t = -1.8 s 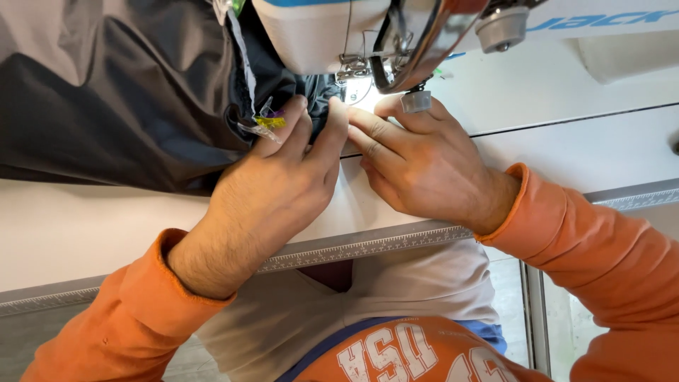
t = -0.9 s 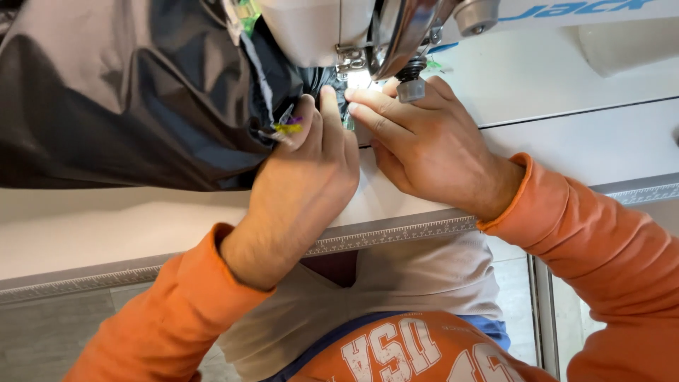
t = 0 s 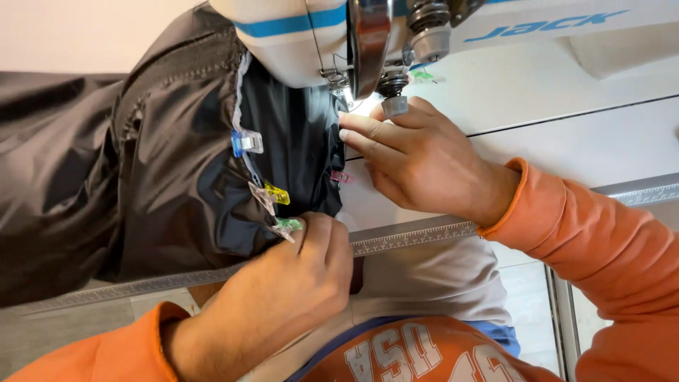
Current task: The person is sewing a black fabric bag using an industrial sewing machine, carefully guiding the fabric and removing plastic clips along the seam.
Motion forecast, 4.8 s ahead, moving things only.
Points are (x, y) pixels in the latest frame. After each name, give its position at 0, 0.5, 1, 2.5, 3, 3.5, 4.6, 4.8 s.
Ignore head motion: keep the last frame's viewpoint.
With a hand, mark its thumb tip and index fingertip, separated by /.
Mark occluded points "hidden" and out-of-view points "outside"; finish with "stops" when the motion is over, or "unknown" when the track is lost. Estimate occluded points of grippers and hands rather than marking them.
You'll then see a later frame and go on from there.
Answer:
black fabric bag: (175, 175) (162, 137) (170, 136) (150, 176) (153, 170) stops
green plastic clip: (329, 135) (329, 135) (329, 135) (329, 135) (334, 120) hidden hidden hidden
left hand: (319, 255)/(314, 254) (332, 231)/(333, 129) (335, 213)/(315, 128) (363, 192)/(323, 112) (362, 182)/(322, 105) (363, 183)/(322, 103) (360, 185)/(317, 106) (358, 179)/(315, 101)
right hand: (367, 158)/(343, 132) (365, 152)/(349, 139) (377, 138)/(352, 131) (382, 128)/(339, 106) (373, 133)/(354, 124) (363, 133)/(339, 124) (367, 136)/(342, 116) (365, 139)/(339, 112)

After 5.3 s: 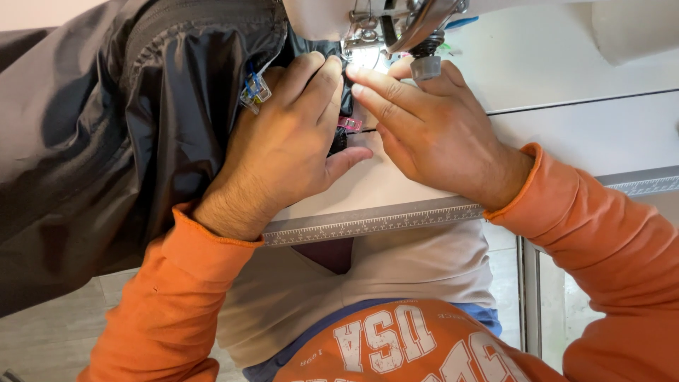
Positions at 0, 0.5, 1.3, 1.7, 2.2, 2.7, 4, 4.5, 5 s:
black fabric bag: (154, 133) (155, 129) (155, 126) (154, 125) (158, 121) (169, 124) (181, 131) (191, 132) (194, 122)
pink plastic clip: (350, 124) (350, 124) (350, 124) (350, 124) (350, 124) (350, 124) (350, 124) (359, 96) (385, 83)
left hand: (366, 158)/(337, 67) (366, 155)/(338, 72) (369, 152)/(332, 72) (373, 146)/(332, 72) (374, 140)/(334, 63) (350, 146)/(330, 98) (334, 177)/(329, 171) (333, 160)/(332, 143) (314, 147)/(308, 154)
right hand: (383, 108)/(357, 93) (380, 111)/(352, 86) (374, 118)/(356, 89) (382, 119)/(357, 98) (380, 123)/(356, 88) (388, 117)/(361, 87) (385, 121)/(361, 94) (388, 118)/(370, 109) (406, 104)/(403, 103)

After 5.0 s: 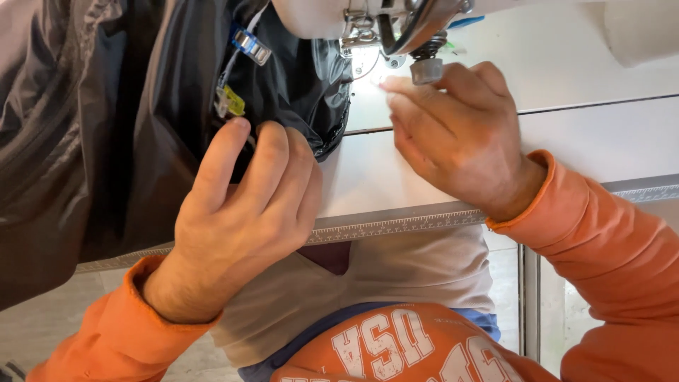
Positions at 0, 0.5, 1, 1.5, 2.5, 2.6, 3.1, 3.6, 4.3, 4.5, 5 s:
black fabric bag: (159, 122) (171, 124) (175, 160) (163, 170) (155, 123) (157, 119) (161, 112) (178, 86) (195, 104) (202, 102) (203, 108)
pink plastic clip: (370, 80) (396, 68) stops
left hand: (293, 149)/(289, 156) (345, 205)/(336, 175) (348, 211)/(341, 180) (387, 323)/(383, 216) (329, 162)/(327, 113) (324, 162)/(323, 117) (316, 156)/(316, 112) (307, 159)/(285, 173) (239, 189)/(236, 209) (261, 208)/(231, 210) (259, 211)/(233, 213)
right hand: (396, 102)/(393, 101) (361, 128)/(358, 135) (361, 139)/(364, 140) (358, 153)/(364, 152) (375, 134)/(379, 140) (382, 119)/(382, 120) (365, 123)/(345, 114) (390, 92)/(379, 116) (359, 77)/(364, 109) (379, 69)/(371, 99) (360, 88)/(356, 114)

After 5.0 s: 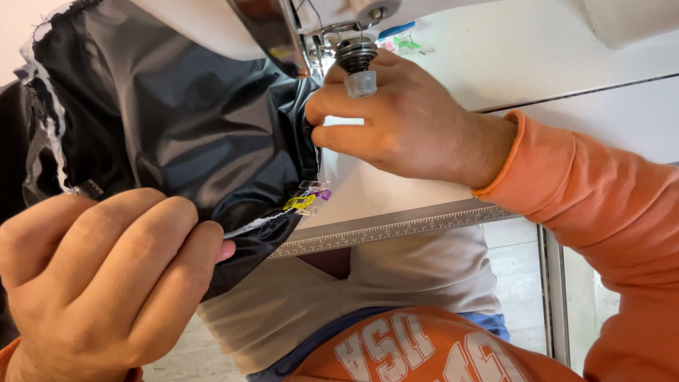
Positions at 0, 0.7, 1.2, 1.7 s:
black fabric bag: (164, 143) (166, 140) (159, 143) (141, 157)
left hand: (219, 239)/(201, 239) (228, 243)/(203, 235) (211, 221)/(201, 244) (291, 264)/(261, 219)
right hand: (326, 106)/(327, 130) (328, 116)/(335, 131) (328, 115)/(336, 141) (327, 137)/(330, 146)

